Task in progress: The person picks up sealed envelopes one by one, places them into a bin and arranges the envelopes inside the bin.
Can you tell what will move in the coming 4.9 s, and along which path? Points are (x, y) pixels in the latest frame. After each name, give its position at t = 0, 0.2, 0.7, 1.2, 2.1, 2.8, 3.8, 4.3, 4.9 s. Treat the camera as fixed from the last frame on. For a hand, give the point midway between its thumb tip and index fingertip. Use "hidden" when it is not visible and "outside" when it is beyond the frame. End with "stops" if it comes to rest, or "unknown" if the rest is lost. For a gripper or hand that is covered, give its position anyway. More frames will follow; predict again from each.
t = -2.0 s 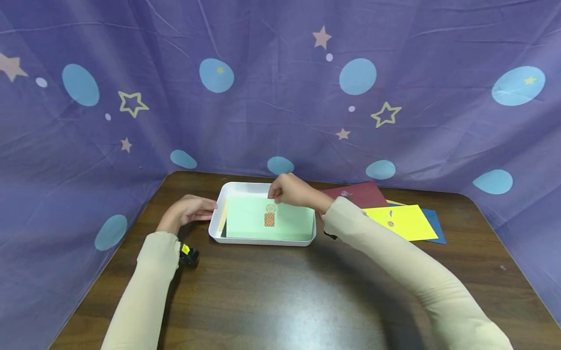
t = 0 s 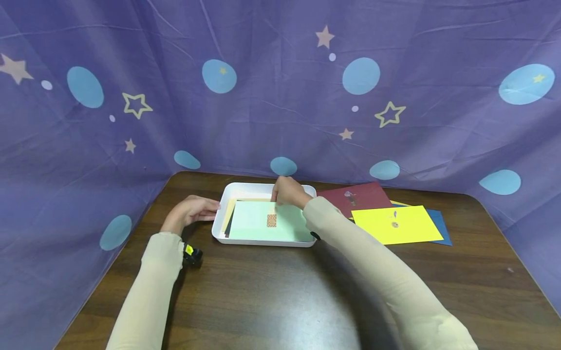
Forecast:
right hand: (270, 203) (270, 204) (271, 205) (270, 205) (279, 200) (325, 196) (391, 207) (405, 208) (411, 207)

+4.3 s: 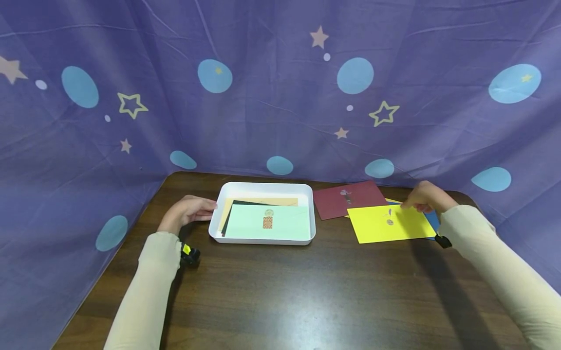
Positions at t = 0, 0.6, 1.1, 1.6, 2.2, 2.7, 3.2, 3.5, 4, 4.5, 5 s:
right hand: (399, 206) (405, 205) (403, 209) (404, 213) (406, 212) (405, 213) (406, 214) (406, 214) (411, 217) stops

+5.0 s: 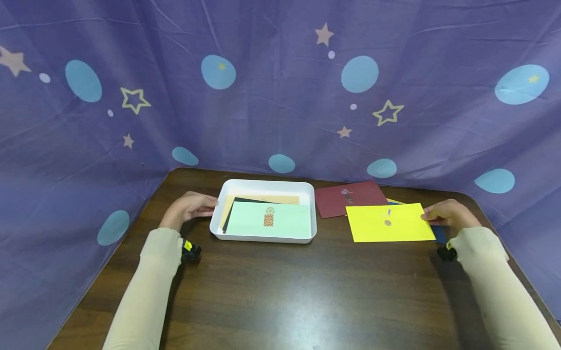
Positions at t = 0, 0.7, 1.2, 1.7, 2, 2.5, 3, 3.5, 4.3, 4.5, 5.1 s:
bright yellow envelope: (389, 223) (391, 222) (383, 221) (376, 212) (372, 206) (361, 200) (347, 202) (334, 206) (321, 209) (318, 209) (309, 212)
right hand: (416, 219) (419, 216) (413, 219) (407, 213) (403, 209) (393, 201) (380, 199) (367, 199) (350, 197) (348, 197) (337, 201)

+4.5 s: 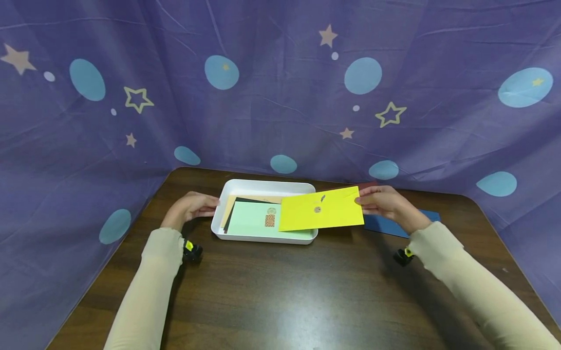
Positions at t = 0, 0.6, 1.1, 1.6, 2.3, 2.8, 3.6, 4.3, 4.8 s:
bright yellow envelope: (320, 210) (311, 213) (298, 212) (289, 208) (279, 206) (274, 205) (266, 210) stops
right hand: (349, 198) (339, 202) (325, 202) (317, 198) (307, 195) (300, 194) (293, 200) stops

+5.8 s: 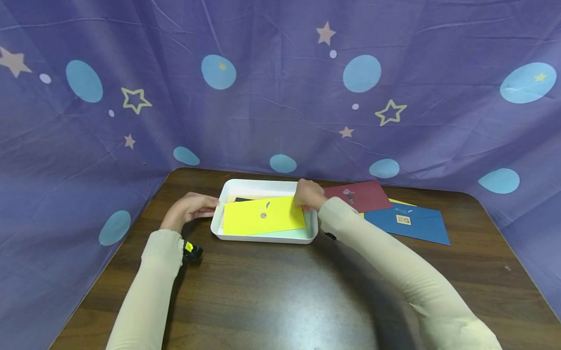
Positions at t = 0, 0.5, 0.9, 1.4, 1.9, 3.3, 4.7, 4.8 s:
right hand: (294, 205) (294, 205) (297, 203) (316, 195) (352, 185) (378, 194) (375, 199) (374, 199)

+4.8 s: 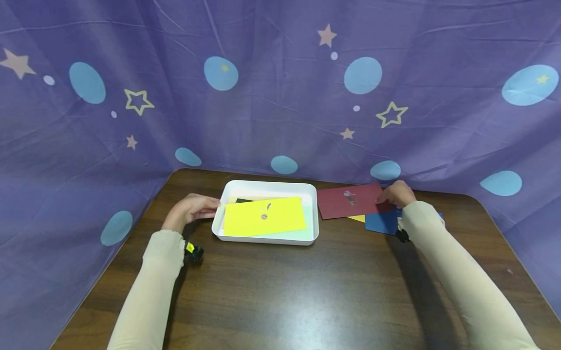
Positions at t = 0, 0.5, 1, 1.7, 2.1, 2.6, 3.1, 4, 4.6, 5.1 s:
maroon envelope: (355, 200) (356, 199) (356, 199) (358, 200) (359, 202) (360, 205) (366, 207) (370, 204) (362, 197) (341, 196)
right hand: (376, 199) (377, 198) (378, 199) (380, 201) (382, 203) (386, 207) (392, 211) (396, 212) (388, 207) (373, 202)

